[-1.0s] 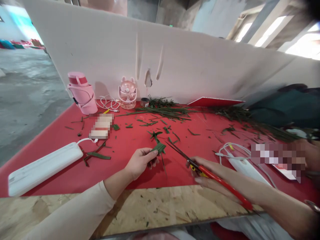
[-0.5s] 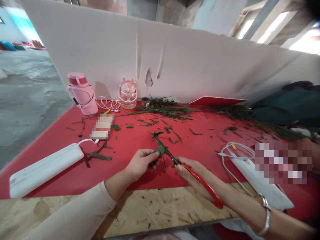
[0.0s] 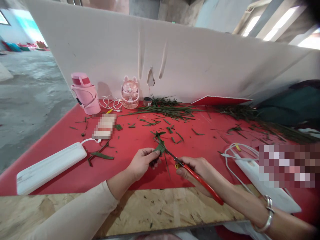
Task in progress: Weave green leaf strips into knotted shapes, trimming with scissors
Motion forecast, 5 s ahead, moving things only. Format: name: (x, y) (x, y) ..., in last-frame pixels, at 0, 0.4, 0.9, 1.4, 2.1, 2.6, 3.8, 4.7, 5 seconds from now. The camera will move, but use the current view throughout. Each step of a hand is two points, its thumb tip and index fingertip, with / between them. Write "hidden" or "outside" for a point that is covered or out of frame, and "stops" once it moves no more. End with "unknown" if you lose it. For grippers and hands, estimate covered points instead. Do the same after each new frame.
red and yellow scissors: (187, 169) (187, 169) (182, 171) (180, 166) (193, 147) (198, 138) stops
small folded green leaf piece: (161, 149) (158, 154) (156, 153) (155, 153) (153, 146) (153, 146) (161, 145) stops
left hand: (160, 151)/(159, 159) (160, 149)/(160, 156) (157, 151)/(155, 158) (157, 152)/(155, 157) (155, 148)/(153, 146) (154, 147)/(153, 144) (158, 146)/(154, 137) (167, 153)/(167, 153) (165, 151)/(165, 153)
right hand: (180, 169)/(181, 175) (177, 171)/(183, 178) (172, 177)/(177, 174) (170, 169)/(177, 172) (185, 134)/(184, 129) (166, 146)/(159, 145) (170, 156)/(167, 157) (167, 151)/(167, 153) (167, 152)/(167, 152)

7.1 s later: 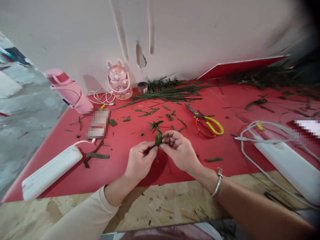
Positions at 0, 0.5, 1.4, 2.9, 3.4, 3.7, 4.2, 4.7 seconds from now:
small folded green leaf piece: (158, 139) (152, 150) (160, 144) (156, 143) stops
left hand: (157, 148)/(161, 145) (152, 148)/(153, 145) (158, 149)/(160, 148) (158, 147)/(156, 149) (158, 146)/(158, 151) (157, 146)/(157, 147) (159, 150)/(160, 155) (157, 146)/(158, 148)
right hand: (161, 145)/(163, 139) (164, 152)/(157, 155) (161, 146)/(161, 147) (164, 150)/(158, 151) (161, 146)/(160, 146) stops

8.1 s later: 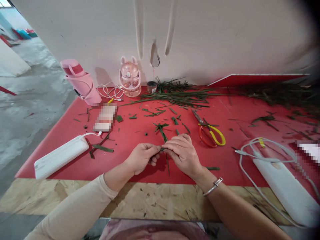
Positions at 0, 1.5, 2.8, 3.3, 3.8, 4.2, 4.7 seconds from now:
small folded green leaf piece: (161, 149) (183, 131) (176, 137) (177, 144) (175, 140) (171, 144) (172, 140)
woven green leaf figure with long stem: (162, 129) (161, 125) (165, 149) (168, 150) (165, 148) stops
left hand: (162, 146)/(160, 154) (166, 131)/(162, 126) (167, 154)/(164, 137) (170, 153)/(168, 139) (167, 151)/(167, 139) (165, 149)/(169, 144) (166, 147)/(163, 138)
right hand: (165, 148)/(162, 147) (187, 129)/(183, 130) (177, 139)/(177, 144) (177, 141)/(178, 145) (176, 140)/(177, 144) (174, 144)/(174, 147) (175, 138)/(178, 146)

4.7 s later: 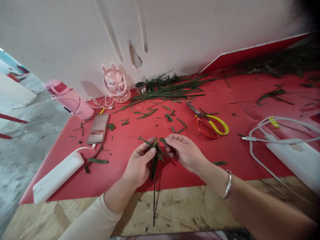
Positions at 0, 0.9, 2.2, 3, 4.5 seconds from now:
woven green leaf figure with long stem: (157, 151) (155, 151) (162, 160) (153, 147) (159, 145)
left hand: (156, 149)/(154, 140) (160, 154)/(161, 143) (159, 150)/(163, 142) (144, 139)/(145, 140) (147, 146)/(148, 143)
right hand: (165, 138)/(170, 146) (163, 144)/(166, 149) (157, 149)/(160, 151) (165, 148)/(162, 145) (163, 145)/(161, 147)

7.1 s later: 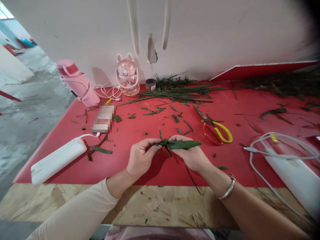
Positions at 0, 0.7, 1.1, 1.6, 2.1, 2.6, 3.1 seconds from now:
small folded green leaf piece: hidden hidden hidden hidden (158, 141) (156, 137) (148, 144)
woven green leaf figure with long stem: (167, 143) (167, 144) (167, 144) (166, 144) (165, 145) (164, 142) (156, 144)
right hand: (167, 147)/(168, 146) (167, 147)/(171, 148) (169, 146)/(177, 148) (168, 146)/(172, 147) (170, 148)/(167, 150) (167, 145)/(163, 145) (161, 150)/(157, 153)

